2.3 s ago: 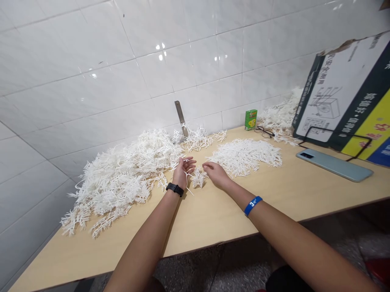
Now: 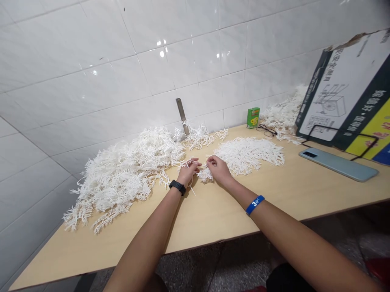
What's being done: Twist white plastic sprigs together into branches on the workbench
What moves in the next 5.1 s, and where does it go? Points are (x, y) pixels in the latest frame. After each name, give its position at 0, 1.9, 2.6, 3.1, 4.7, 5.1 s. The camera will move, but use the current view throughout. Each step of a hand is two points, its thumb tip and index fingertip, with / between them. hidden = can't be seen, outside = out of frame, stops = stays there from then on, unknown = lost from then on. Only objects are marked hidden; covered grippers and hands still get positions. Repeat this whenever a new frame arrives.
white plastic sprig branch: (201, 172) (201, 164) (197, 164) stops
left hand: (199, 162)/(198, 160) (210, 171)/(205, 155) (202, 163)/(208, 167) (203, 163)/(204, 176) unknown
right hand: (208, 163)/(207, 164) (203, 165)/(203, 166) (201, 171)/(201, 175) (202, 174)/(203, 180) (202, 171)/(204, 175) (203, 173)/(205, 179)

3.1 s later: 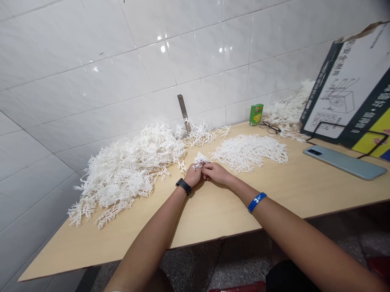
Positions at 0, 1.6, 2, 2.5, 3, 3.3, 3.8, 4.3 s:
right hand: (204, 172)/(205, 177) (204, 168)/(206, 173) (205, 171)/(207, 176) (216, 156)/(214, 155) (202, 164)/(203, 170) (202, 166)/(205, 172) (201, 170)/(202, 172) (203, 169)/(205, 174)

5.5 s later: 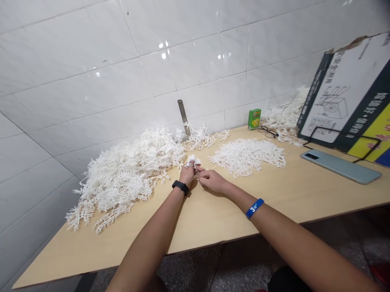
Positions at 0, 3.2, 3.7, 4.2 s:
white plastic sprig branch: (193, 163) (202, 164) (202, 164) (196, 164)

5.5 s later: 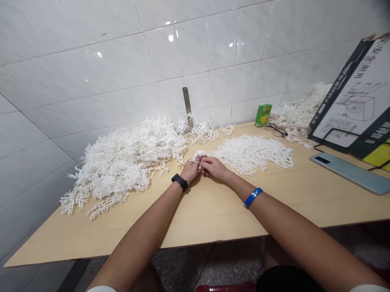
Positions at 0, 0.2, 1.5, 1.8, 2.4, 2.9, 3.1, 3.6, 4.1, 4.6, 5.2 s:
white plastic sprig branch: (199, 158) (198, 159) (197, 156) (197, 157) (194, 157) (194, 157) (190, 154) (194, 159) (197, 160) (194, 162) (197, 161)
left hand: (200, 155)/(205, 166) (201, 156)/(203, 170) (199, 155)/(204, 159) (199, 157)/(200, 162) (188, 151)/(198, 152) (200, 155)/(205, 159) (192, 153)/(194, 158) (198, 154)/(198, 161) (200, 156)/(200, 159) (198, 157)/(193, 161) (202, 158)/(204, 154)
right hand: (200, 165)/(203, 171) (199, 166)/(204, 171) (198, 166)/(201, 171) (200, 165)/(205, 170) (218, 152)/(213, 150) (197, 167)/(199, 173) (198, 173)/(202, 178) (210, 154)/(207, 146) (209, 151)/(208, 157) (206, 154)/(207, 163) (198, 160)/(199, 163)

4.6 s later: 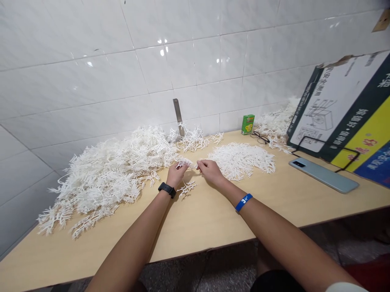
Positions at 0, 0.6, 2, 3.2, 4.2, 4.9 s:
left hand: (189, 165)/(185, 169) (193, 166)/(195, 162) (191, 162)/(194, 170) (189, 162)/(198, 162) (194, 163)/(201, 162) (185, 159)/(192, 162)
right hand: (197, 161)/(198, 171) (189, 168)/(190, 170) (191, 167)/(194, 180) (190, 174)/(192, 179) (190, 170)/(195, 178) (188, 171)/(187, 181)

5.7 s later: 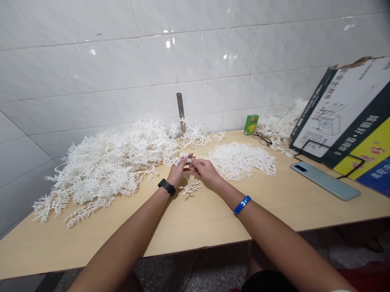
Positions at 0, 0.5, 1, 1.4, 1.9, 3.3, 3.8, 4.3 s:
white plastic sprig branch: (186, 166) (189, 168) (186, 169) (185, 169) (180, 167) hidden (162, 165) (164, 163)
left hand: (188, 158)/(193, 155) (191, 159)/(197, 159) (188, 158)/(189, 162) (187, 159)/(187, 163) (180, 155)/(184, 159) unknown
right hand: (193, 159)/(192, 168) (187, 164)/(192, 170) (188, 169)/(194, 175) (187, 169)/(193, 176) (210, 152)/(207, 153) (201, 195)/(204, 204) (197, 198)/(200, 205) (194, 178)/(194, 189)

